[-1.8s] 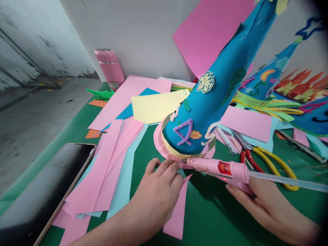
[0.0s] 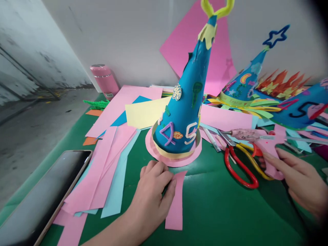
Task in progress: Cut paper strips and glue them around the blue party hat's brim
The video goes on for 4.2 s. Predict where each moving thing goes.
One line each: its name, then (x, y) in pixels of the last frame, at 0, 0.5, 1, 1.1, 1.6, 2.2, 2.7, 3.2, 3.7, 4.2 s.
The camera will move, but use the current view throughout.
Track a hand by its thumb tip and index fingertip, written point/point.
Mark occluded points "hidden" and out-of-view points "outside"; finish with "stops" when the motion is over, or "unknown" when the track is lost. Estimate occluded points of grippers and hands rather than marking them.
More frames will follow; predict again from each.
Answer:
pink hot glue gun: (264, 141) (256, 146) (258, 150) stops
short pink paper strip: (176, 202) (176, 202) (176, 202) (174, 207) (187, 196) (184, 199) (180, 193) stops
left hand: (171, 177)/(171, 189) (169, 178)/(170, 190) (171, 181)/(169, 196) (172, 183)/(166, 198) (164, 177)/(170, 172) (171, 189)/(171, 173) (168, 186)/(172, 176) (172, 187)/(174, 172) (172, 188)/(174, 177) (171, 188)/(176, 174)

